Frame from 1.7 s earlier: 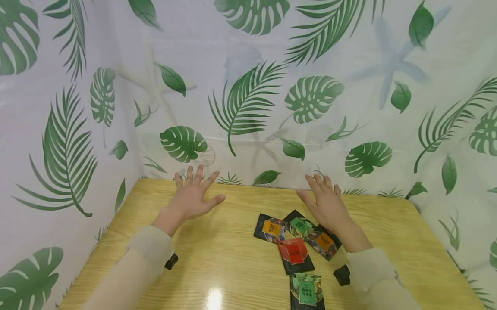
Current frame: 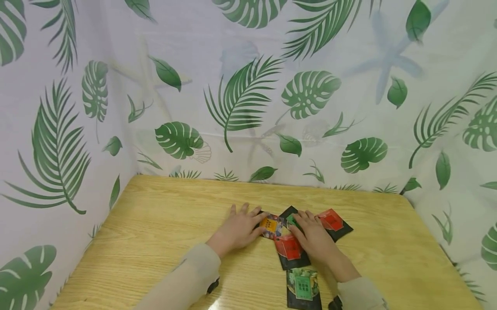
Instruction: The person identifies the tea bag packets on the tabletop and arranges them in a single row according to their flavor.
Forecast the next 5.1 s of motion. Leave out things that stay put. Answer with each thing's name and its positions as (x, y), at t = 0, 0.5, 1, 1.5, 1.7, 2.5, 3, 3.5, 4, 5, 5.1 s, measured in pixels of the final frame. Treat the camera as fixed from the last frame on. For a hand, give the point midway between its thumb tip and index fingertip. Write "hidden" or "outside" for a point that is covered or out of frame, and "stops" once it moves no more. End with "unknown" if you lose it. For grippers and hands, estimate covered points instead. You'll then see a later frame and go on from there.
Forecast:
black tea packet with orange label: (267, 226) (266, 225) (256, 221) (242, 215) (241, 215) (216, 206) (191, 200) (186, 198) stops
black tea packet with orange label: (319, 239) (319, 239) (319, 239) (319, 239) (319, 239) (319, 239) (319, 239) (319, 239) (319, 239) (311, 237) (308, 237)
left hand: (274, 214) (273, 216) (262, 213) (249, 206) (250, 208) (225, 200) (203, 194) (197, 192) stops

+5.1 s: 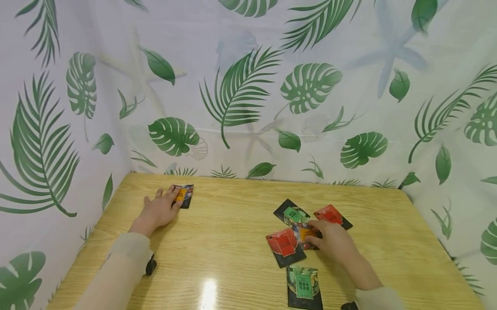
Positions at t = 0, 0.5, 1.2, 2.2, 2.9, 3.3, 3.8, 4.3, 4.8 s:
black tea packet with orange label: (308, 235) (303, 240) (279, 241) (264, 218) (247, 209) (234, 204) (221, 201) (211, 199) (205, 199)
black tea packet with red label: (286, 247) (283, 247) (256, 236) (246, 229) (231, 226) (227, 227) (224, 229) stops
right hand: (308, 225) (306, 226) (281, 229) (267, 210) (250, 202) (240, 197) (228, 194) (219, 191) (214, 191)

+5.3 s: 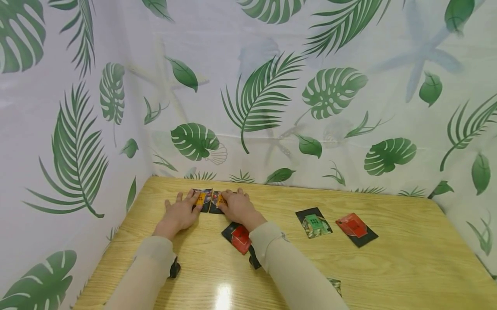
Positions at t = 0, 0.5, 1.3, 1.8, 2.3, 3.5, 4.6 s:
black tea packet with green label: (314, 222) (314, 222) (312, 223) (312, 223) (312, 222) (297, 215) (281, 210)
right hand: (230, 194) (231, 193) (281, 190) (308, 208) (315, 216) (304, 213) (290, 206)

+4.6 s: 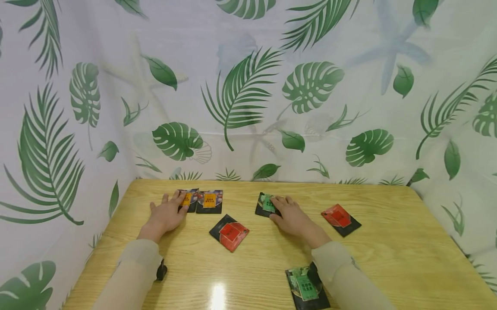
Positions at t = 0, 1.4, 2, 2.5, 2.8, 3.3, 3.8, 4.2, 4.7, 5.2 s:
black tea packet with green label: (268, 206) (242, 202) (235, 202) stops
black tea packet with green label: (308, 288) (308, 288) (308, 288) (308, 288) (308, 288) (308, 288) (308, 288) (306, 287) (305, 285) (297, 275)
right hand: (277, 202) (252, 197) (244, 198) (243, 198) (243, 196) (268, 195) (288, 228) (297, 263) (301, 275) (294, 265)

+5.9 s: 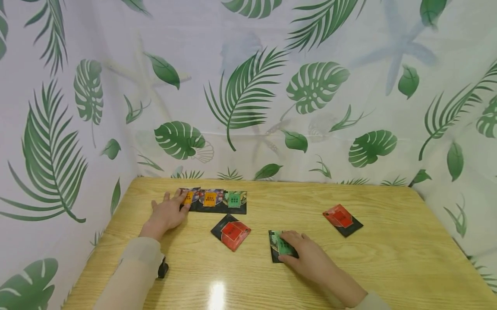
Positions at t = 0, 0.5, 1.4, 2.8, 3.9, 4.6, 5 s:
black tea packet with green label: (284, 245) (274, 229) (265, 210) (260, 205) stops
right hand: (283, 238) (276, 222) (267, 205) (262, 198) (258, 201) (241, 228) (247, 231)

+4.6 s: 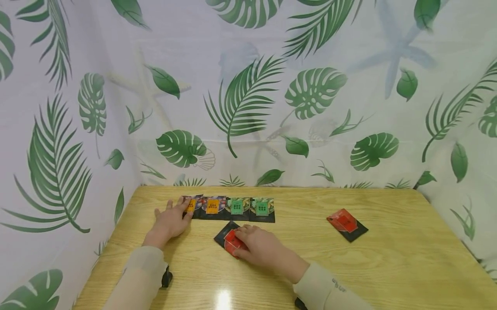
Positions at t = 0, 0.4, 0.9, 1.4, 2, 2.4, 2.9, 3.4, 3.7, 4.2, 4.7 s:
black tea packet with red label: (234, 239) (237, 243) (237, 242) (253, 242) (276, 244) (288, 240) (289, 233) (290, 222) (289, 217) (288, 213) (286, 212)
right hand: (243, 234) (250, 237) (244, 235) (260, 235) (279, 235) (293, 231) (296, 224) (296, 214) (296, 209) (294, 205) (292, 203)

